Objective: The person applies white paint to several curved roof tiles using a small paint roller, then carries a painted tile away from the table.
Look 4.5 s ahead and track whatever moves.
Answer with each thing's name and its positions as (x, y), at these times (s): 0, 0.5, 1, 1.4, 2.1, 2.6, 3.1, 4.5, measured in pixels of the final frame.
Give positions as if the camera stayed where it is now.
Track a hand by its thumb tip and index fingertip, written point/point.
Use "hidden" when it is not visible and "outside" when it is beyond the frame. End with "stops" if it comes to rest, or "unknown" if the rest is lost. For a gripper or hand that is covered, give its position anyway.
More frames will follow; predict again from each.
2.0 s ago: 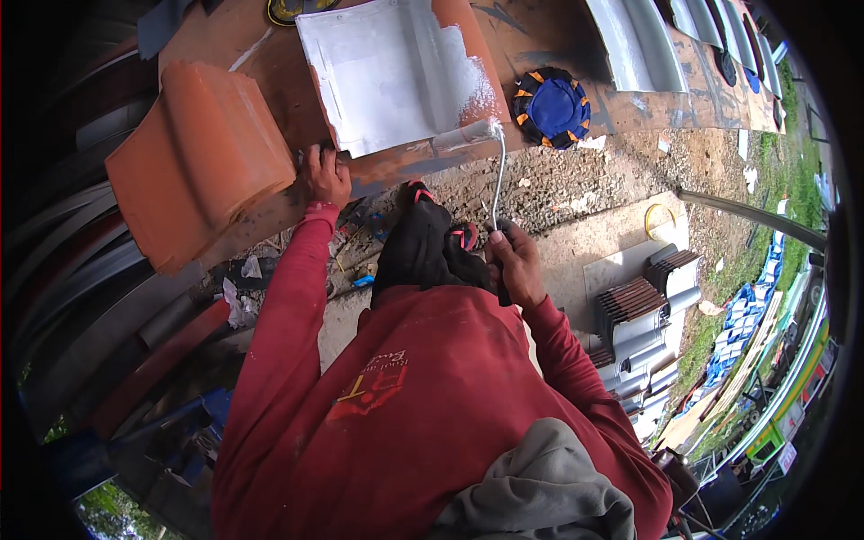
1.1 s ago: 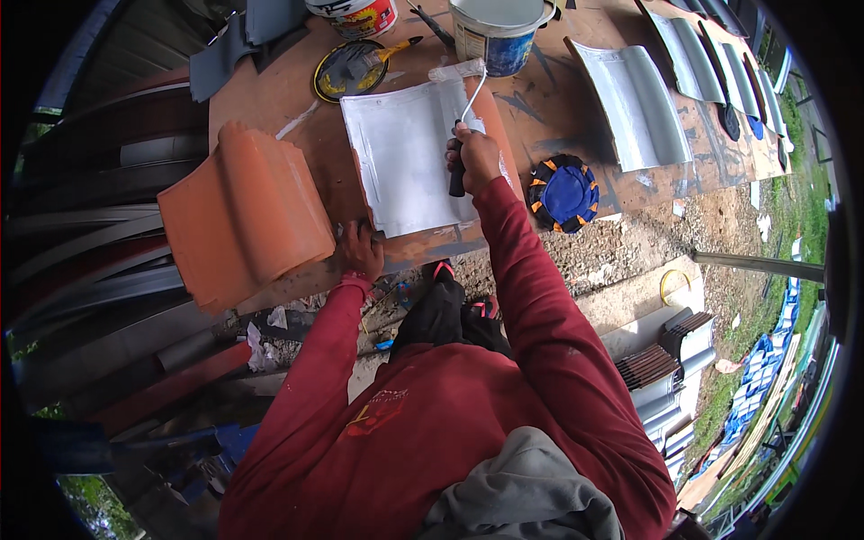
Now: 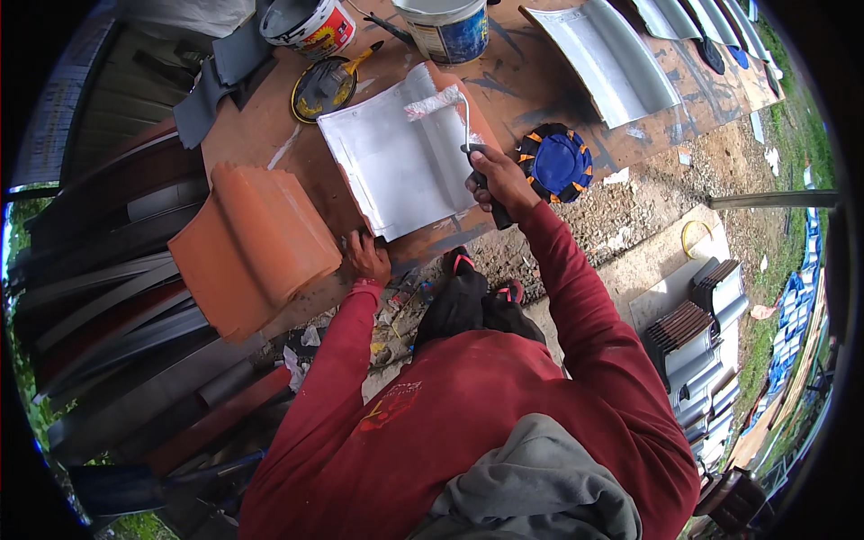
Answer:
small paint roller with black handle: (467, 130) (472, 134) (454, 95) (454, 83) (473, 117) (550, 214) (533, 218) (547, 217)
left hand: (378, 246)/(368, 232) (381, 248)/(373, 231) (385, 247)/(377, 233) (388, 246)/(379, 233) (366, 246)/(363, 235) (371, 241)/(379, 240) (364, 232)/(368, 232) (360, 234)/(357, 234)
right hand: (476, 155)/(465, 159) (485, 155)/(471, 162) (459, 114)/(461, 127) (467, 101)/(460, 109) (483, 146)/(482, 161) (562, 268)/(554, 271) (554, 261)/(550, 264) (557, 267)/(554, 279)

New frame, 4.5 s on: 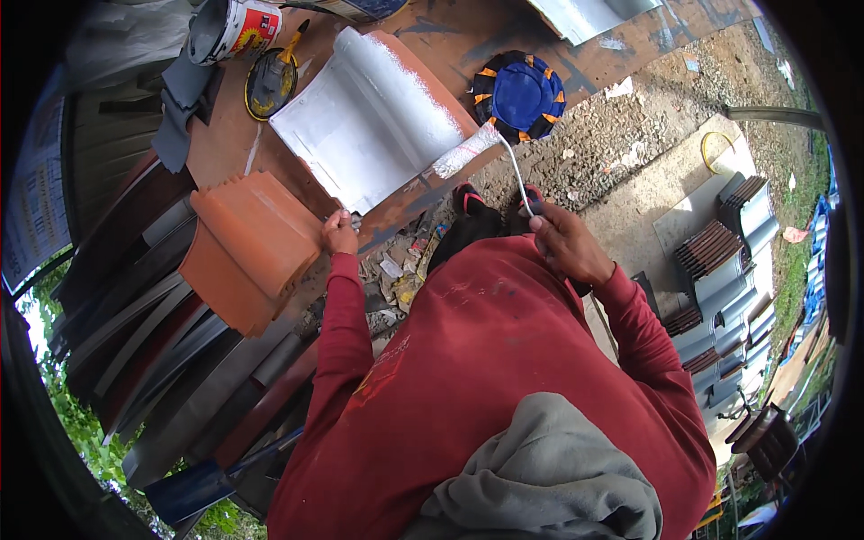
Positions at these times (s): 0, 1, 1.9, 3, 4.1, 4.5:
small paint roller with black handle: (516, 165) (466, 110) (416, 51) (421, 50) (524, 174) (474, 108)
right hand: (535, 220)/(536, 233) (487, 141)/(477, 158) (431, 60)/(425, 78) (442, 57)/(440, 77) (561, 194)/(546, 210) (499, 137)/(495, 155)

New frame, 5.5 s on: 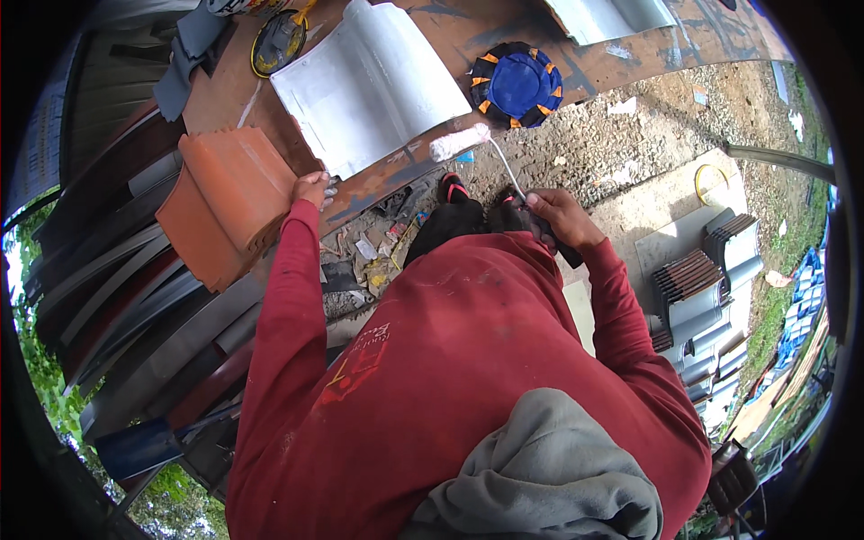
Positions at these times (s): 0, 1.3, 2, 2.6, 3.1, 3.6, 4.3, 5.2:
small paint roller with black handle: (505, 163) (393, 154) (411, 72) (445, 42) (453, 35) (481, 30) (505, 29) (458, 11)
curved roof tile with white paint: (370, 89) (335, 85) (304, 75) (301, 71) (289, 74) (294, 70) (298, 66) (279, 79)
left hand: (326, 173)/(330, 173) (267, 167)/(306, 161) (239, 155)/(267, 120) (240, 148)/(264, 126) (234, 159)/(262, 137) (219, 163)/(256, 144) (218, 161)/(255, 157) (228, 152)/(262, 162)
right hand: (531, 189)/(516, 204) (454, 201)/(449, 181) (475, 115)/(466, 98) (516, 72)/(513, 60) (529, 51)/(522, 41) (544, 66)/(540, 59) (549, 82)/(535, 86) (526, 52)/(524, 52)

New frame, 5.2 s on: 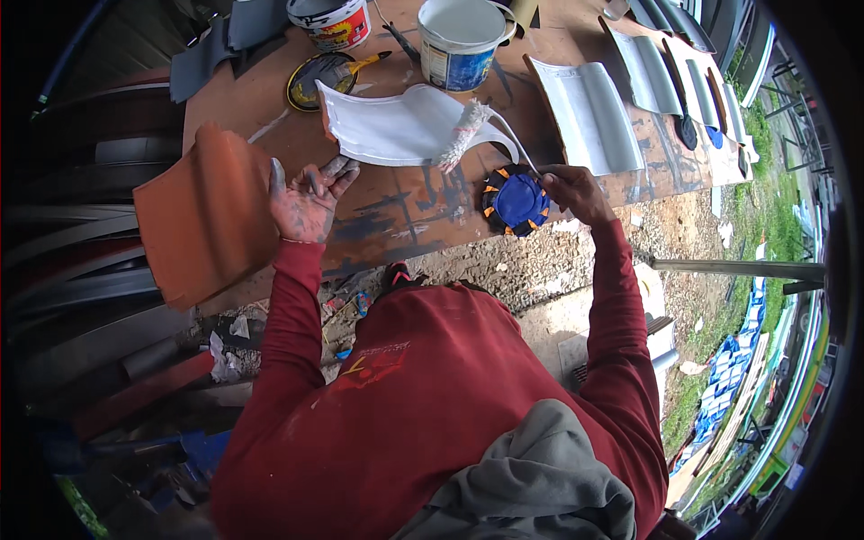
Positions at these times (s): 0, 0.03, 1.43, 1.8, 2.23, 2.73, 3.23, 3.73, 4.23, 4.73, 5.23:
small paint roller with black handle: (510, 131) (515, 135) (389, 172) (369, 216) (371, 213) (354, 170) (448, 133) (464, 154) (474, 162) (527, 48) (450, 158)
curved roof tile with white paint: (405, 127) (404, 126) (396, 161) (404, 167) (399, 170) stops
left hand: (273, 160)/(312, 188) (274, 161)/(312, 189) (334, 245)/(348, 264) (344, 258)/(359, 276) (339, 260)/(354, 278) (335, 260)/(354, 272) (334, 258)/(354, 255) (336, 254)/(356, 253) (336, 248)/(356, 248) (329, 243)/(353, 243) (320, 231)/(338, 230)
right hand: (550, 180)/(541, 177) (553, 182)/(543, 179) (429, 235)/(423, 239) (399, 245)/(407, 261) (393, 230)/(393, 245) (365, 188)/(362, 201) (465, 185)/(457, 188) (469, 191)/(467, 200) (480, 204)/(475, 208) (528, 95)/(531, 86) (498, 173)/(503, 182)

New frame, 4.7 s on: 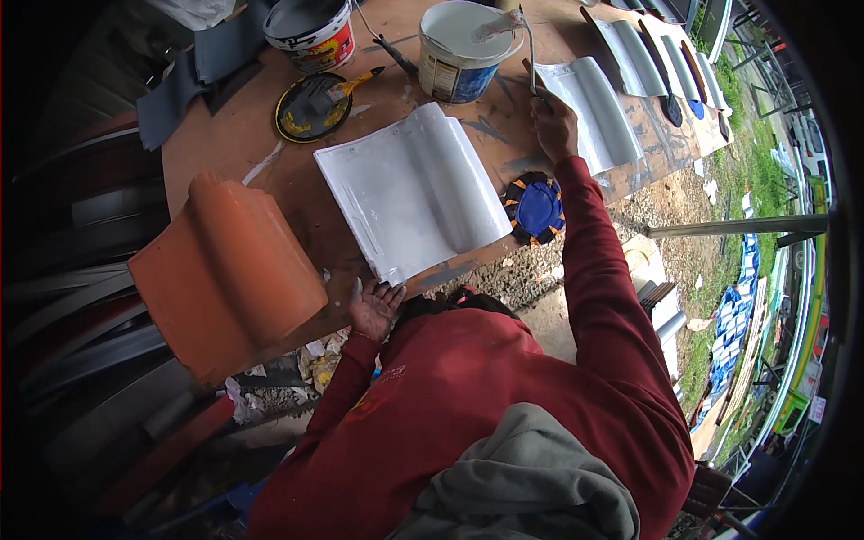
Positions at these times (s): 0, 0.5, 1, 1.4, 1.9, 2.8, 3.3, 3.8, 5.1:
small paint roller with black handle: (531, 55) (473, 179) (448, 178) (518, 48) (516, 79) (508, 77) (508, 77) (508, 77) hidden
curved roof tile with white paint: (413, 193) (410, 194) (414, 193) (415, 194) (414, 195) (418, 211) (562, 212) (675, 247) (749, 151)
left hand: (353, 279)/(377, 275) (341, 268)/(359, 264) (343, 268)/(363, 261) (343, 271)/(364, 271) (350, 276)/(368, 275) (335, 305)/(357, 299) (428, 266)/(435, 257) (615, 210)/(587, 213) (735, 112)/(722, 115)
right hand: (537, 103)/(536, 93) (521, 188)/(526, 195) (487, 169)/(493, 176) (557, 100)/(549, 92) (536, 126)/(543, 112) (458, 121)/(450, 125) (646, 170)/(622, 184) (726, 243)/(711, 243) (768, 171)/(758, 171)

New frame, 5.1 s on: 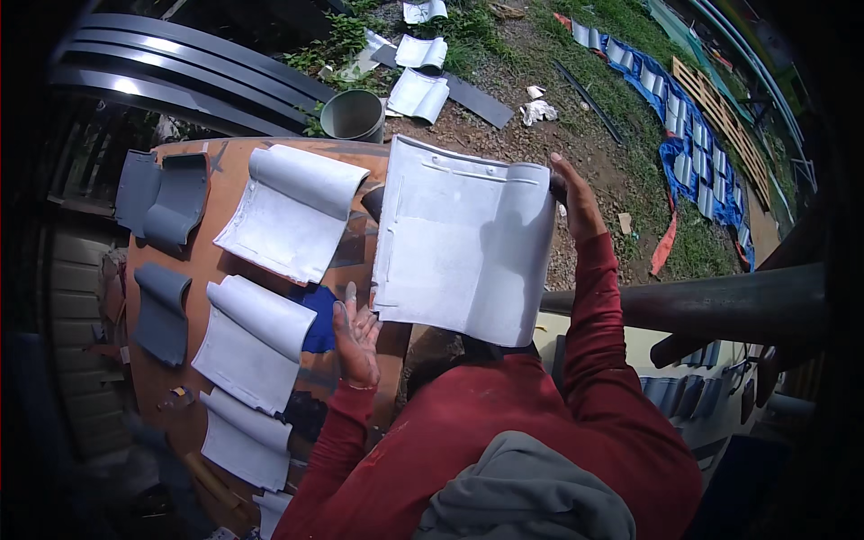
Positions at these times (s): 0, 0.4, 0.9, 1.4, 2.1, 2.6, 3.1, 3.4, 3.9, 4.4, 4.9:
curved roof tile with white paint: (463, 242) (525, 144) (533, 88) (547, 27) outside outside outside outside outside outside outside
left hand: (331, 307)/(352, 286) (418, 132)/(426, 153) (459, 68)/(465, 87) (477, 4)/(480, 21) outside outside outside outside outside outside outside
right hand: (559, 157)/(543, 164) (613, 112)/(594, 128) (605, 77)/(591, 92) (615, 31)/(603, 38) outside/(612, 4) outside outside outside outside outside outside

